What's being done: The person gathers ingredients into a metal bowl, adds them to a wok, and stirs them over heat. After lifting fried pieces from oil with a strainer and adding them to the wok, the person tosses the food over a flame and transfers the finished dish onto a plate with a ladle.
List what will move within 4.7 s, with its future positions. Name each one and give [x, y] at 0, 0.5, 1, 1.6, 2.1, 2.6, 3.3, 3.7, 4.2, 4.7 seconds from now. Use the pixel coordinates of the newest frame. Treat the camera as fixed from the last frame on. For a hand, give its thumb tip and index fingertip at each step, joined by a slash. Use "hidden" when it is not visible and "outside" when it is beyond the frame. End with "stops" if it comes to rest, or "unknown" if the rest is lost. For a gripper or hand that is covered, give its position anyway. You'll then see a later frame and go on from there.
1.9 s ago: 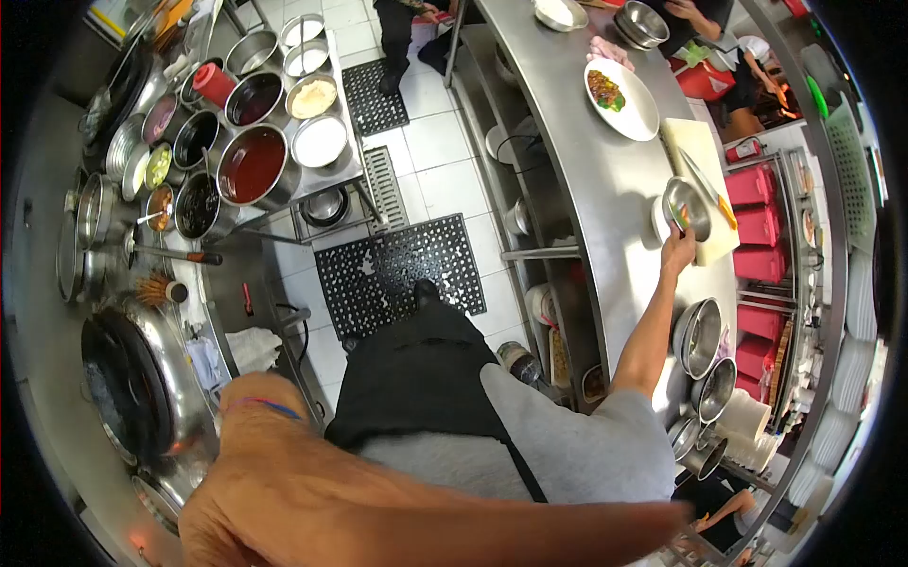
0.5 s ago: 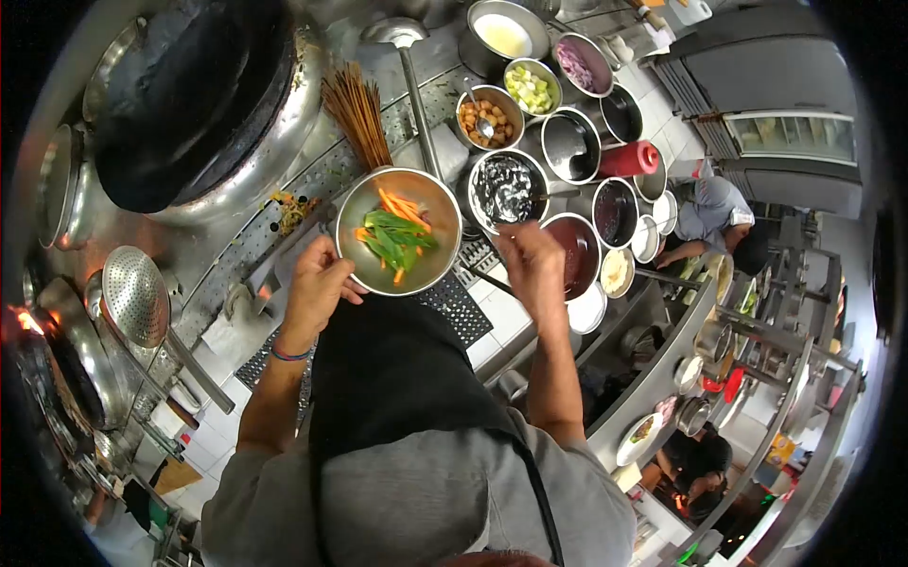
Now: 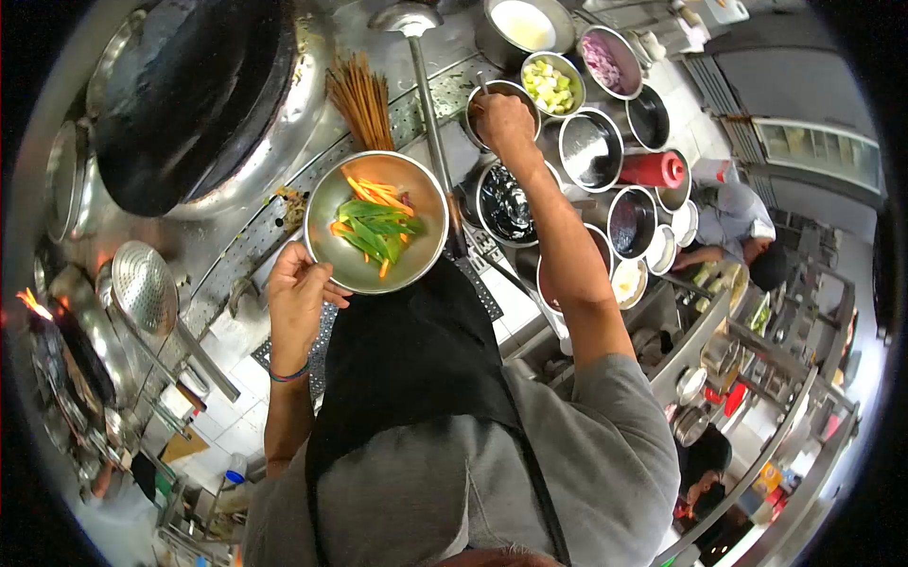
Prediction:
small steel mixing bowl: [376, 223] [406, 192] [400, 191] [413, 168] [403, 169] [420, 169] [438, 165] [463, 171] [455, 165] [487, 155]
sliced carrots and green vegetables: [376, 224] [406, 196] [395, 194] [403, 174] [393, 176] [409, 176] [426, 171] [453, 177] [446, 171] [478, 161]
left hand: [326, 262]/[322, 259] [357, 237]/[353, 236] [348, 229]/[344, 230] [367, 202]/[359, 202] [359, 207]/[352, 206] [375, 199]/[367, 200] [387, 196]/[381, 194] [406, 197]/[398, 195] [398, 193]/[391, 190] [429, 174]/[422, 173]
right hand: [482, 114]/[480, 108] [472, 107]/[474, 106] [480, 106]/[482, 104] [522, 125]/[526, 118] [522, 125]/[520, 112] [513, 129]/[521, 127] [516, 139]/[507, 127] [540, 91]/[542, 77] [554, 92]/[552, 84] [553, 95]/[556, 87]

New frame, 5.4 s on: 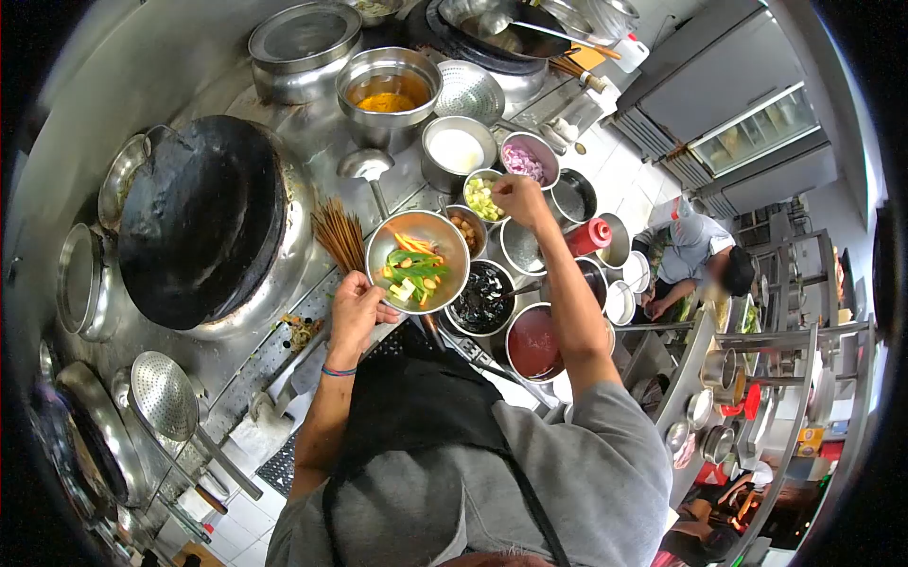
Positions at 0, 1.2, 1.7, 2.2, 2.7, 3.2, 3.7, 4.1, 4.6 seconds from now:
small steel mixing bowl: [417, 262] [327, 331] [272, 369] [212, 457] [205, 476] [131, 337] [146, 270] [137, 293] [116, 312]
long steel ladle: [380, 203] [402, 228] [470, 167] [411, 116] [267, 220] [280, 256] [269, 254] [255, 275] [237, 246]
sliced carrots and green vegetables: [414, 271] [298, 318] [297, 339] [256, 395] [244, 411] [152, 273] [205, 248] stops
left hand: [381, 288]/[375, 287] [270, 362]/[265, 359] [264, 394]/[261, 392] [248, 458]/[248, 459] [242, 470]/[242, 465] [144, 315]/[143, 306] [147, 261]/[147, 251] [153, 279]/[153, 274] [151, 297]/[151, 287]
right hand: [492, 198]/[493, 194] [432, 329]/[440, 326] [462, 238]/[460, 212] [432, 165]/[430, 134] [319, 282]/[302, 251] [352, 325]/[338, 294] [343, 316]/[323, 282] [331, 336]/[310, 305] [313, 294]/[296, 268]

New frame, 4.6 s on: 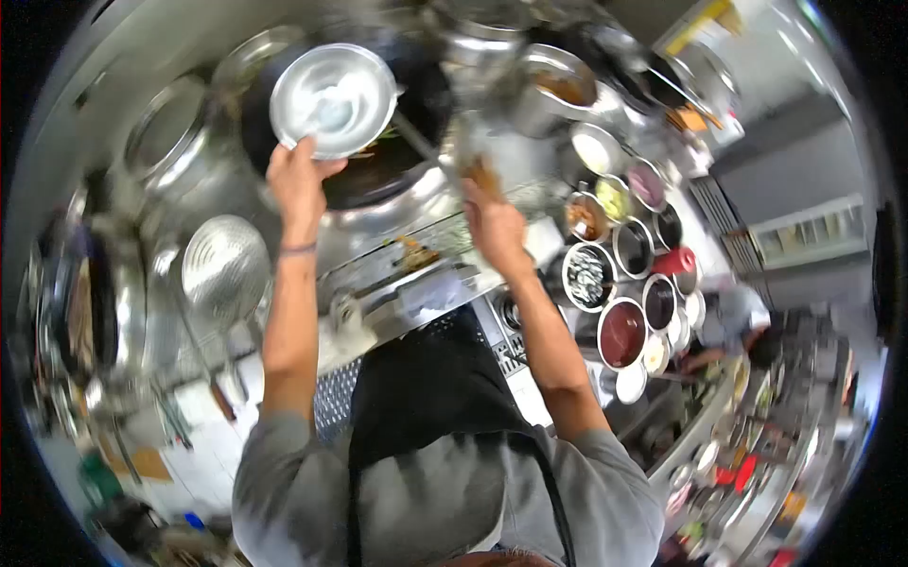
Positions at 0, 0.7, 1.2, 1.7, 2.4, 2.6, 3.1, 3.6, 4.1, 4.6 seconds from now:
small steel mixing bowl: [333, 101] [607, 343] [610, 520] [665, 530] [665, 530] [665, 530] [665, 530] hidden hidden hidden
long steel ladle: [418, 142] [453, 177] [453, 177] [453, 177] [453, 177] [453, 177] [455, 171] [421, 158] [422, 126] [410, 110]
sliced carrots and green vegetables: [355, 139] [355, 139] [355, 139] [355, 139] [355, 139] [355, 139] [355, 139] [354, 147] [346, 114] [335, 131]
left hand: [313, 140]/[313, 134] [469, 291]/[471, 281] [529, 411]/[519, 414] [502, 405]/[493, 410] [369, 281]/[365, 292] [377, 270]/[372, 277] [423, 219]/[412, 189] [401, 186]/[385, 191] [396, 191]/[382, 194] [395, 194]/[382, 194]
right hand: [476, 212]/[472, 182] [534, 338]/[549, 312] [588, 524]/[588, 526] [564, 432]/[562, 423] [484, 323]/[482, 310] [479, 313]/[476, 300] [499, 237]/[502, 205] [490, 224]/[483, 190] [456, 182]/[462, 156] [445, 168]/[449, 140]

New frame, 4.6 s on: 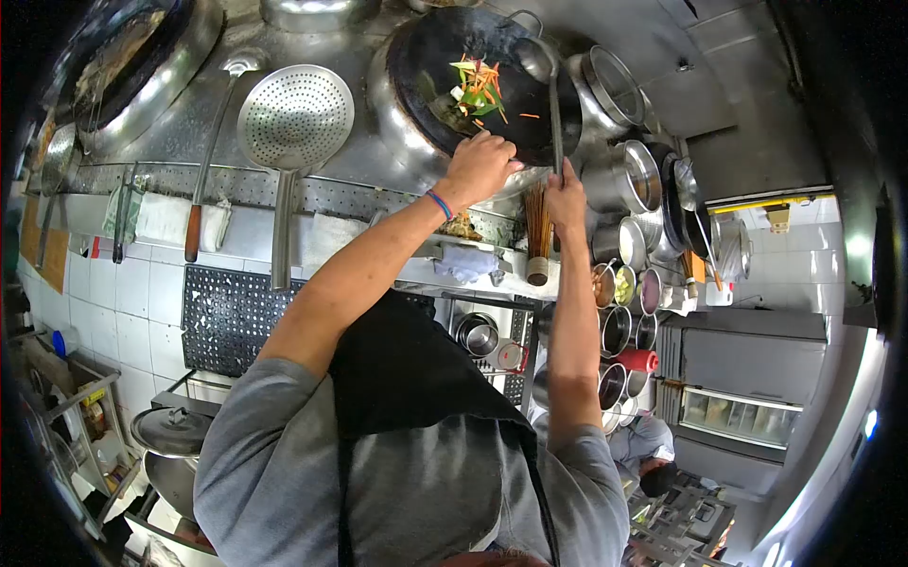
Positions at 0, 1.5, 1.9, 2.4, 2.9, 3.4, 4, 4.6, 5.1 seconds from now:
long steel ladle: [555, 120] [533, 119] [548, 138] [544, 157] [540, 185] [540, 184] [679, 370] [585, 454] [572, 455]
left hand: [520, 167]/[506, 159] [506, 165]/[509, 155] [502, 165]/[509, 156] [506, 167]/[508, 155] [505, 169]/[507, 155] [504, 169]/[506, 155] [506, 162]/[507, 151] [496, 157]/[498, 146] [499, 156]/[501, 145]
right hand: [550, 178]/[563, 162] [548, 185]/[556, 167] [554, 205]/[563, 186] [530, 238]/[546, 215] [515, 252]/[525, 236] [513, 245]/[520, 234] [628, 412]/[630, 394] [541, 478]/[555, 470] [535, 475]/[546, 466]

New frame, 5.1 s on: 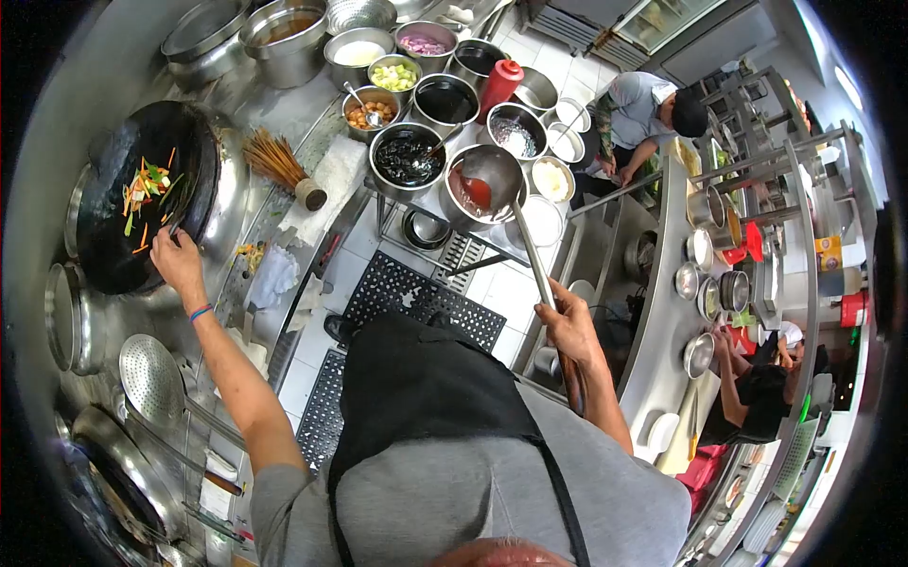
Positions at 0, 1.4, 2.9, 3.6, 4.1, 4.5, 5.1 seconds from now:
long steel ladle: [533, 258] [544, 257] [283, 148] [149, 164] [176, 174] [178, 73] [171, 42]
left hand: [178, 230]/[169, 227] [180, 232]/[170, 228] [183, 238]/[171, 233] [178, 226]/[175, 237] [179, 218]/[178, 235] [168, 209]/[169, 233] [170, 209]/[170, 232]
right hand: [539, 307]/[544, 280] [561, 301]/[550, 285] [331, 178]/[325, 168] [190, 201]/[182, 182] [229, 195]/[218, 183] [201, 96]/[201, 95] [175, 54]/[174, 56]

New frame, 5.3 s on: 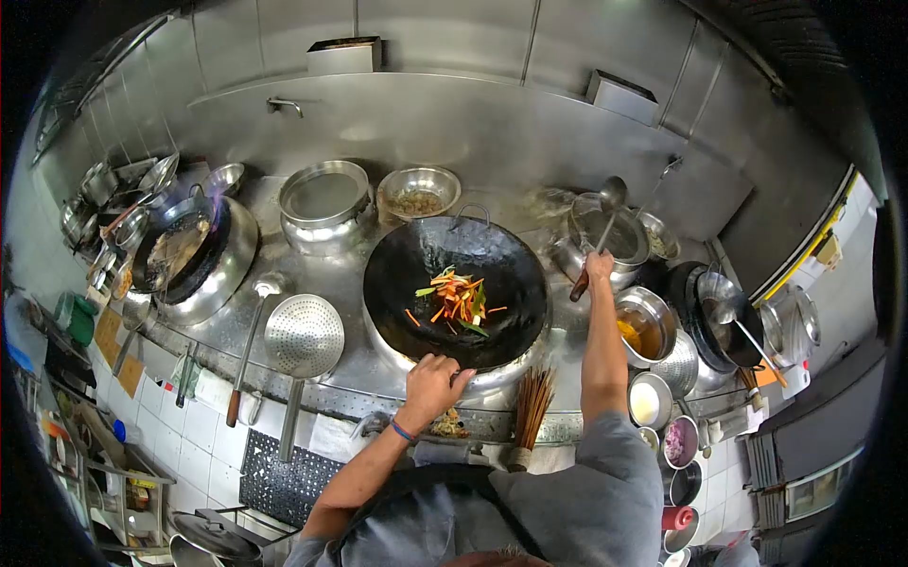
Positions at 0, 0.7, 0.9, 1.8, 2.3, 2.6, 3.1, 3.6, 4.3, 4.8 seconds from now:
long steel ladle: [603, 234] [618, 252] [596, 244] [615, 240] [622, 234] [614, 249] [614, 262] [631, 280] [609, 426] [620, 365]
left hand: [472, 373]/[453, 376] [472, 373]/[454, 376] [472, 373]/[454, 376] [471, 373]/[453, 376] [449, 389]/[449, 360] [284, 552]/[291, 515] [356, 533]/[373, 510] [466, 447]/[451, 459] [466, 445]/[441, 448] [440, 456]/[418, 460]
right hand: [591, 254]/[591, 251] [597, 252]/[594, 252] [592, 245]/[588, 245] [595, 247]/[597, 248] [608, 255]/[609, 255] [604, 260]/[604, 265] [617, 264]/[617, 273] [627, 317]/[626, 306] [579, 473]/[582, 465] [610, 404]/[606, 405]

